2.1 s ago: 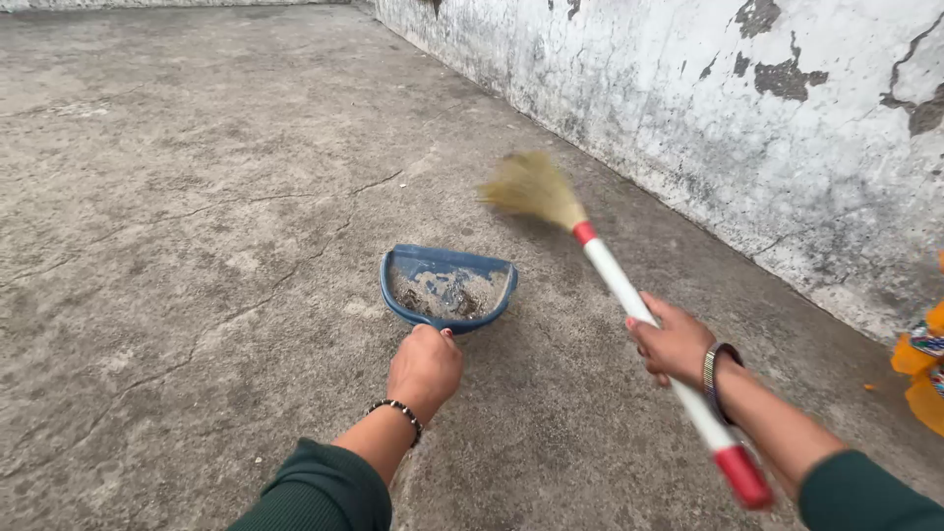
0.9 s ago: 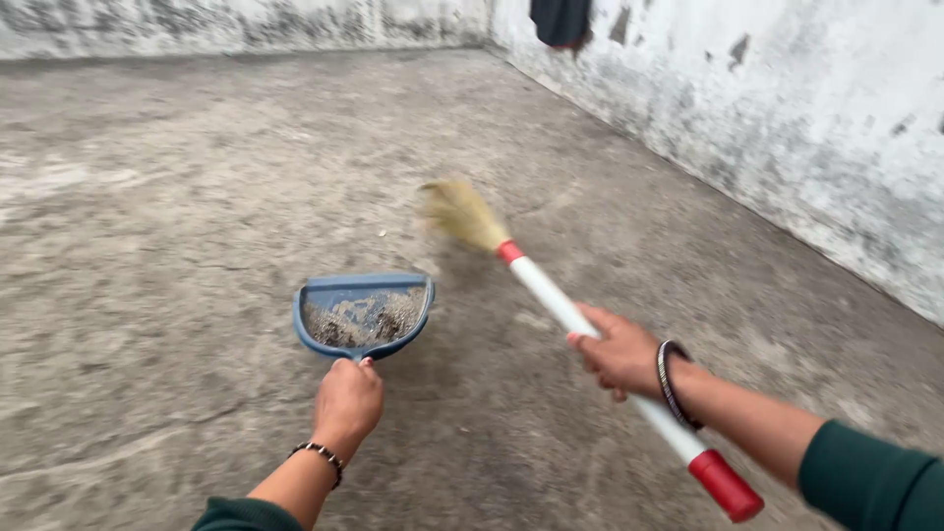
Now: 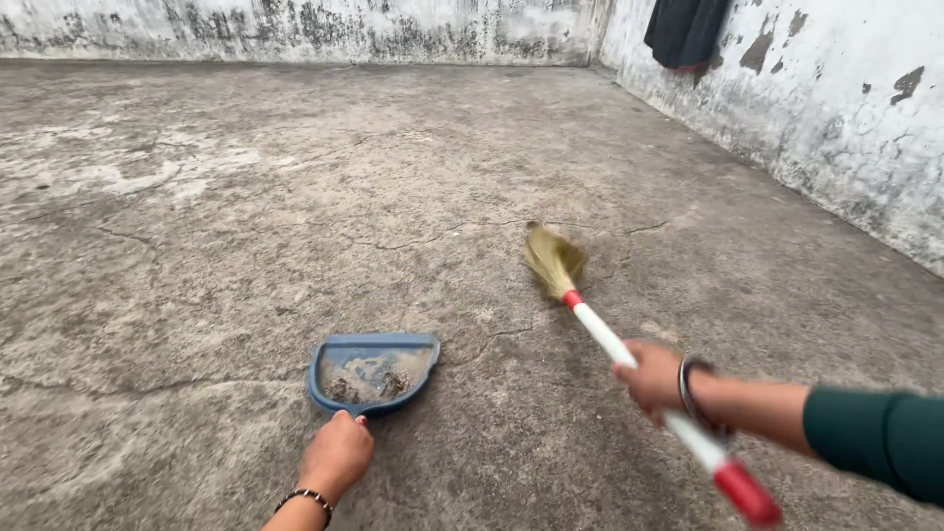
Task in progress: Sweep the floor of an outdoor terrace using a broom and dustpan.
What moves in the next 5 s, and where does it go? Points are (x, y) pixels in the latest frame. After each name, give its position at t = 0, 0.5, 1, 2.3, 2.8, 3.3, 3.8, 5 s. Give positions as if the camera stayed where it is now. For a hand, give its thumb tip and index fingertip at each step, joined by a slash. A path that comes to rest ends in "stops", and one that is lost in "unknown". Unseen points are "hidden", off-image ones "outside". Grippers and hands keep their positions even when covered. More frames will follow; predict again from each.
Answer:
blue plastic dustpan: (372, 373) (369, 376) (382, 367) (338, 325) (261, 268) (264, 290) (144, 267) (122, 287)
grass broom with white and red handle: (596, 327) (507, 393) (532, 375) (610, 309) (481, 274) (251, 428) (407, 353) (89, 415)
left hand: (361, 417)/(349, 430) (356, 412)/(343, 425) (361, 408)/(348, 418) (316, 357)/(307, 383) (231, 299)/(222, 330) (243, 319)/(232, 355) (127, 303)/(131, 337) (118, 314)/(129, 342)
right hand: (615, 370)/(615, 355) (624, 492)/(596, 439) (609, 460)/(600, 408) (606, 351)/(611, 343) (503, 334)/(507, 302) (317, 496)/(328, 446) (415, 419)/(436, 379) (156, 445)/(174, 410)

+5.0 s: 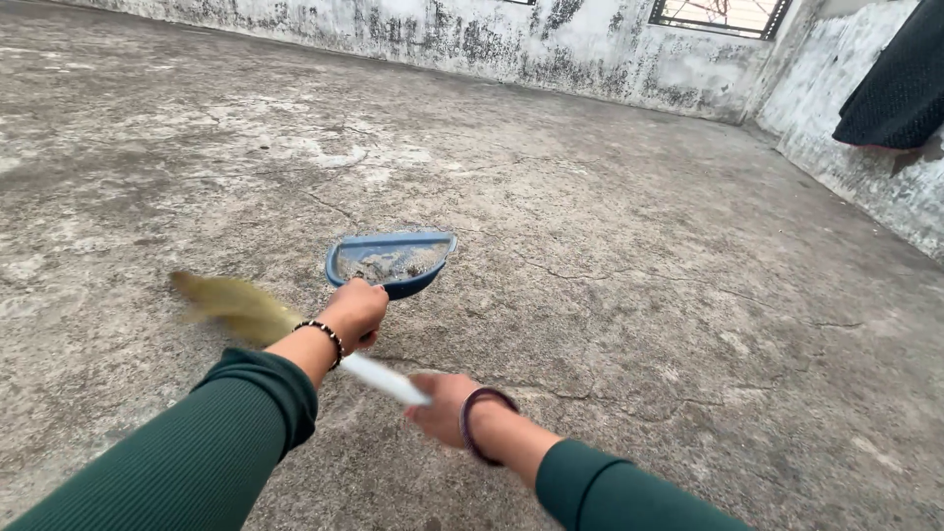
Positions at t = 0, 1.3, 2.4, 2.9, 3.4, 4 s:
blue plastic dustpan: (389, 261) (386, 287) (451, 320) (557, 226) (642, 268) (637, 242)
grass broom with white and red handle: (363, 369) (457, 272) (582, 255) (629, 261) (758, 288) (720, 278)
left hand: (381, 284)/(382, 310) (388, 319)/(386, 332) (441, 353)/(428, 361) (546, 241)/(540, 260) (634, 285)/(621, 299) (632, 259)/(620, 277)
right hand: (413, 413)/(417, 384) (480, 294)/(493, 298) (623, 291)/(612, 271) (623, 302)/(635, 292) (740, 320)/(749, 319) (750, 331)/(749, 304)

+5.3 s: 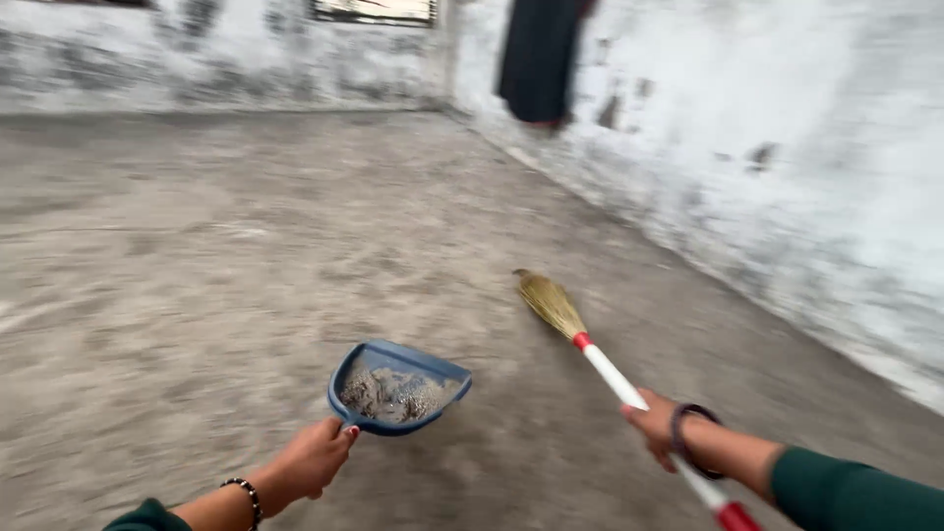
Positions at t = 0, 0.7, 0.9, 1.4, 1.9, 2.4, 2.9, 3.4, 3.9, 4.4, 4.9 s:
blue plastic dustpan: (397, 388) (625, 436) (691, 450) (666, 428) (607, 410) (529, 409) (495, 411) (484, 406) (414, 322) (344, 369) (252, 369)
grass broom with white and red handle: (602, 364) (823, 409) (860, 427) (772, 388) (790, 368) (718, 349) (626, 464) (745, 370) (623, 306) (436, 379) (424, 333)
left hand: (356, 427)/(348, 450) (591, 479)/(572, 476) (658, 488)/(637, 497) (644, 463)/(621, 473) (583, 446)/(564, 456) (504, 450)/(488, 456) (469, 440)/(456, 448) (459, 440)/(445, 456) (371, 356)/(366, 383) (291, 412)/(283, 431) (203, 417)/(202, 447)
right hand: (624, 408)/(630, 408) (849, 465)/(853, 453) (892, 488)/(892, 480) (784, 434)/(789, 428) (777, 388)/(784, 402) (738, 390)/(739, 381) outside/(720, 517) (743, 414)/(753, 407) (645, 372)/(652, 354) (496, 458)/(495, 398) (419, 382)/(427, 379)

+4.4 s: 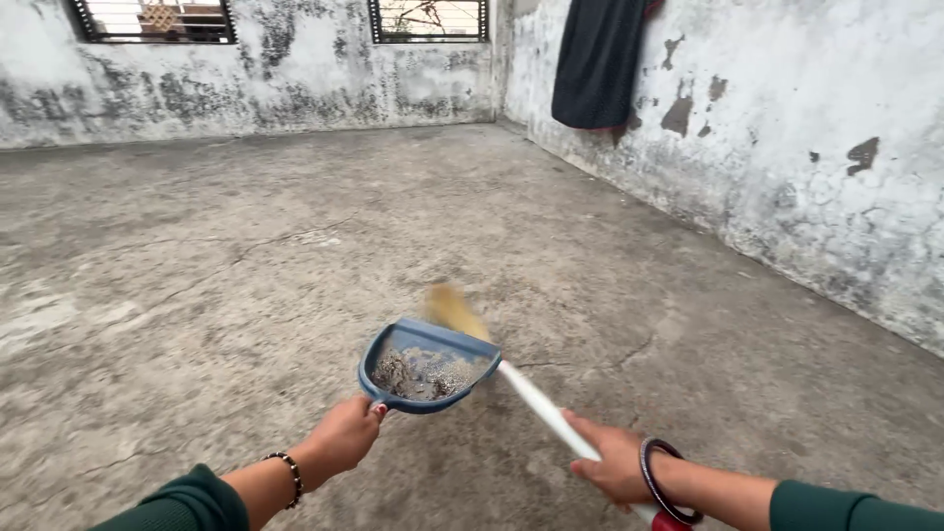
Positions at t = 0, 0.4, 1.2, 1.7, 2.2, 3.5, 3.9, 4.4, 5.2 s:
blue plastic dustpan: (428, 366) (350, 361) (274, 363) (296, 374) (284, 377) (294, 376) (258, 343) (250, 328) (160, 306)
grass broom with white and red handle: (516, 379) (501, 335) (440, 378) (317, 439) (446, 391) (333, 426) (450, 350) (234, 412) (273, 339)
left hand: (381, 404)/(374, 421) (310, 403)/(308, 430) (228, 413)/(231, 441) (248, 420)/(246, 448) (235, 425)/(236, 453) (247, 421)/(247, 448) (221, 390)/(228, 414) (228, 372)/(227, 392) (154, 345)/(160, 359)
right hand: (579, 460)/(574, 401) (497, 382)/(503, 379) (428, 448)/(444, 418) (384, 508)/(394, 457) (464, 485)/(474, 452) (392, 501)/(389, 447) (464, 424)/(468, 418) (297, 455)/(303, 420) (311, 357)/(317, 333)

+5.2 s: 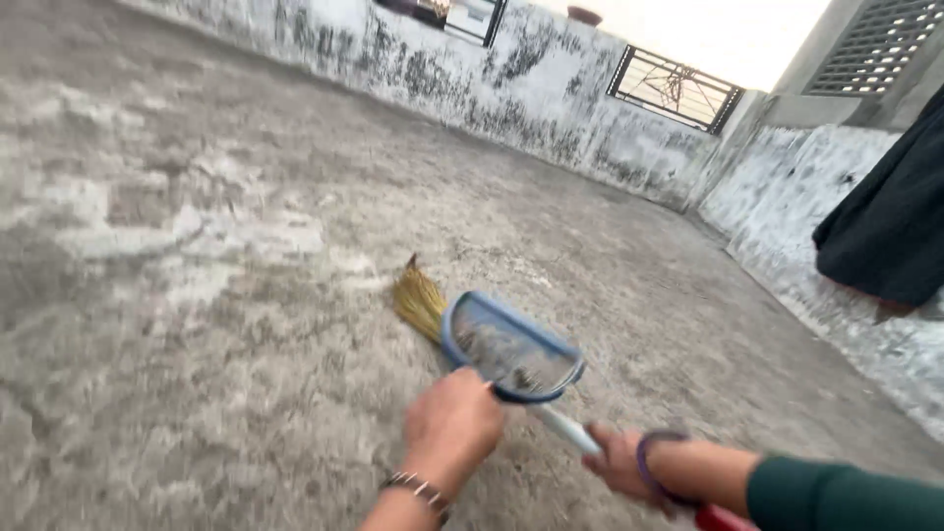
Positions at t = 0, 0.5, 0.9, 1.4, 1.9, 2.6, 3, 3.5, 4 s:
blue plastic dustpan: (509, 348) (489, 357) (497, 335) (632, 378) (676, 411) (709, 426) (739, 432) (780, 485) (836, 524)
grass broom with white and red handle: (540, 412) (579, 380) (563, 366) (737, 428) (742, 437) (752, 457) (795, 447) (857, 493) outside
left hand: (492, 394)/(480, 406) (449, 405)/(422, 412) (468, 384)/(448, 385) (615, 411)/(597, 410) (658, 453)/(639, 455) (691, 458)/(669, 471) (720, 467)/(697, 479) (765, 518)/(734, 514) outside
right hand: (588, 465)/(588, 431) (627, 440)/(615, 395) (623, 414)/(616, 409) (737, 476)/(746, 498) unknown

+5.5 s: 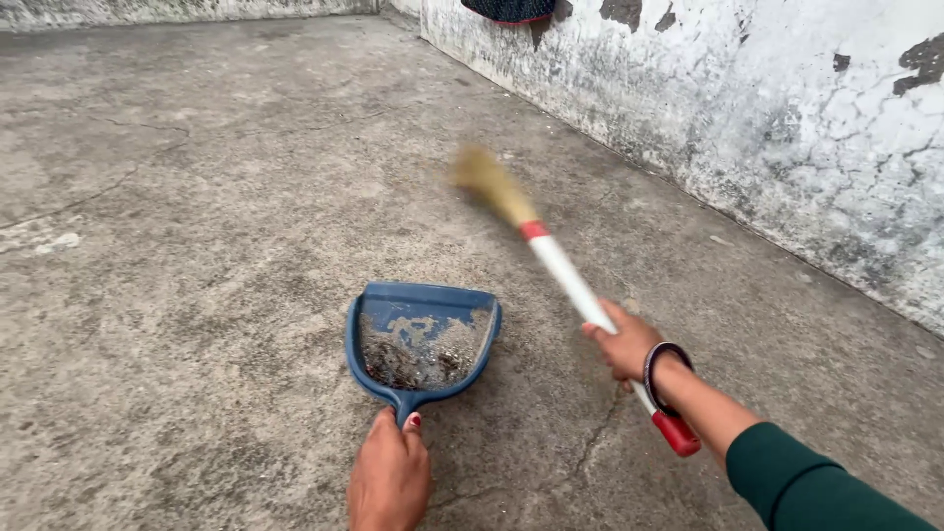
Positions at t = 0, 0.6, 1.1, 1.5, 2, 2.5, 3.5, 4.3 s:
blue plastic dustpan: (422, 342) (379, 343) (260, 358) (37, 448) outside outside outside hidden
grass broom with white and red handle: (550, 257) (498, 259) (381, 276) (142, 359) (133, 371) outside outside outside
left hand: (409, 416)/(397, 422) (363, 417)/(348, 419) (236, 448)/(226, 454) outside outside outside unknown
right hand: (579, 333)/(587, 310) (523, 332)/(529, 289) (442, 361)/(447, 316) (249, 406)/(256, 355) (176, 433)/(198, 392) outside/(2, 431) outside outside

